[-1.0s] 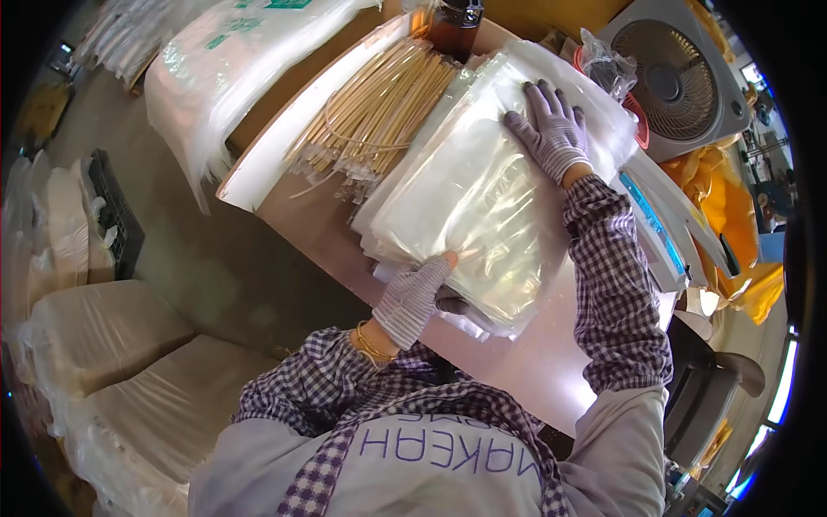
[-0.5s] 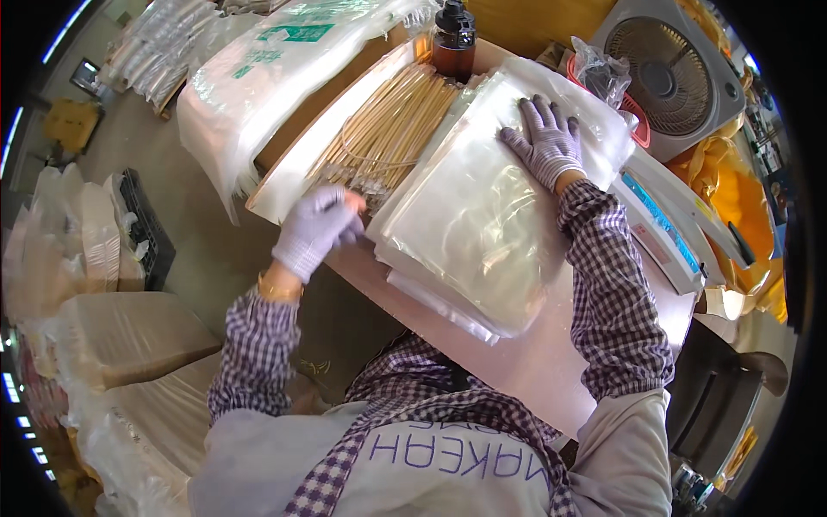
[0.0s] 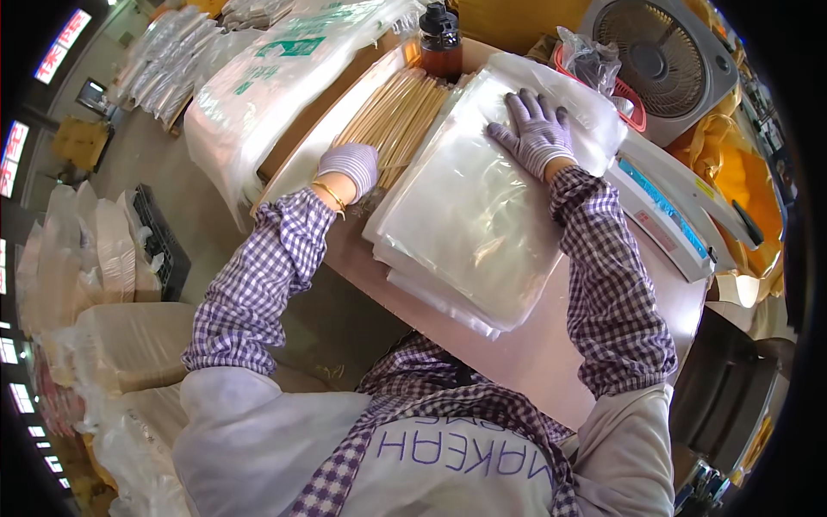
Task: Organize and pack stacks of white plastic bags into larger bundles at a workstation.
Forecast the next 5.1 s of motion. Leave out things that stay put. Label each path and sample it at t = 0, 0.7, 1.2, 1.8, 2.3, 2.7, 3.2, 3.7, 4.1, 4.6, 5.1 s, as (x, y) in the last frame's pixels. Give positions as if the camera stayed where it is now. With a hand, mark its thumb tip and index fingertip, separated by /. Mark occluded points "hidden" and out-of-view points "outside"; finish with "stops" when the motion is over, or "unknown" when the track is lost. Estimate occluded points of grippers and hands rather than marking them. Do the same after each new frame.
thin pinkish tying string: (382, 168) (477, 68) (490, 124) (567, 156) (554, 149) (563, 153) (573, 159) (574, 164) (582, 171) (578, 162) (569, 166)
left hand: (367, 169)/(365, 166) (478, 72)/(491, 67) (549, 132)/(562, 133) (552, 150)/(563, 154) (552, 152)/(561, 153) (570, 179)/(569, 166) (571, 168)/(568, 168) (582, 153)/(584, 162) (579, 173)/(586, 171) (576, 168)/(579, 164) (563, 157)/(568, 149)
right hand: (495, 126)/(516, 93) (494, 130)/(515, 97) (503, 127)/(507, 100) (597, 200)/(595, 205) (588, 240)/(585, 244) (571, 154)/(569, 147) (583, 159)/(568, 139) (585, 178)/(591, 178) (592, 181)/(591, 179) (579, 161)/(565, 147) (587, 170)/(587, 169)

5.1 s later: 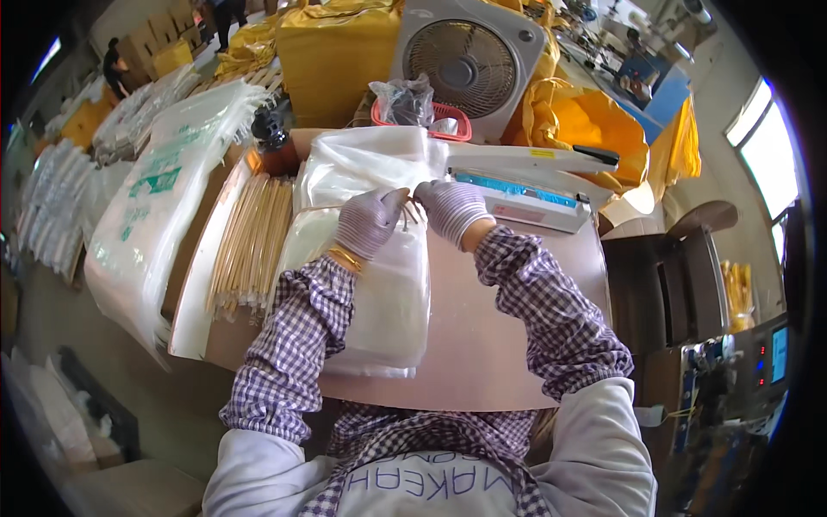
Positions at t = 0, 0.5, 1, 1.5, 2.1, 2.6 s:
thin pinkish tying string: (410, 207) (394, 210) (409, 216) (436, 203) (421, 201) (387, 216)
left hand: (402, 202)/(404, 192) (319, 188)/(311, 190) (406, 181)/(400, 194) (451, 190)/(436, 190) (410, 212)/(409, 211) (368, 181)/(372, 185)
right hand: (428, 201)/(429, 199) (475, 227)/(474, 229) (453, 218)/(447, 214) (410, 208)/(406, 202) (416, 204)/(409, 202) (454, 231)/(451, 231)

